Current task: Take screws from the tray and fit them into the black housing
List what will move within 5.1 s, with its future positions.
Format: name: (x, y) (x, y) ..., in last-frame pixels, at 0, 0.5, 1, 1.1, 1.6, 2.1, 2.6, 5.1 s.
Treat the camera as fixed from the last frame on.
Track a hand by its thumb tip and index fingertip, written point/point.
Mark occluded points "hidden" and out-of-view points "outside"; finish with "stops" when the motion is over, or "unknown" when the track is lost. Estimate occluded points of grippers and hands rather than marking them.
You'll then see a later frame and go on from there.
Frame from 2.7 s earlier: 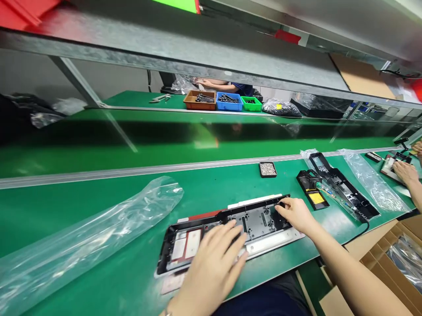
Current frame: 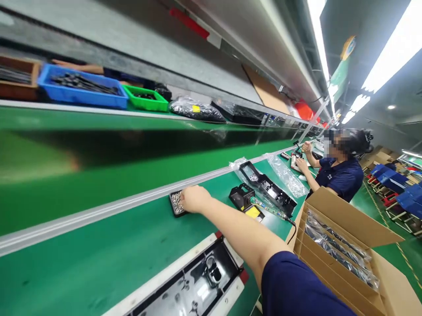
small silver screws: hidden (176, 203) (199, 264) (200, 279) (194, 301) (184, 290) (187, 291) hidden
right hand: (182, 203)/(185, 202) (178, 203)/(178, 200) (199, 266)/(195, 270) (203, 278)/(200, 281) (195, 307)/(195, 305) (194, 282)/(185, 293) (188, 284)/(190, 289) (181, 280)/(179, 270)

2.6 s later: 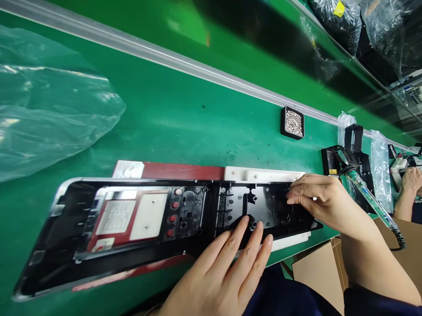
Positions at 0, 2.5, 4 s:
small silver screws: (288, 200) hidden (289, 224)
right hand: (293, 197)/(289, 200) (315, 198)/(310, 186) (297, 223)/(291, 225)

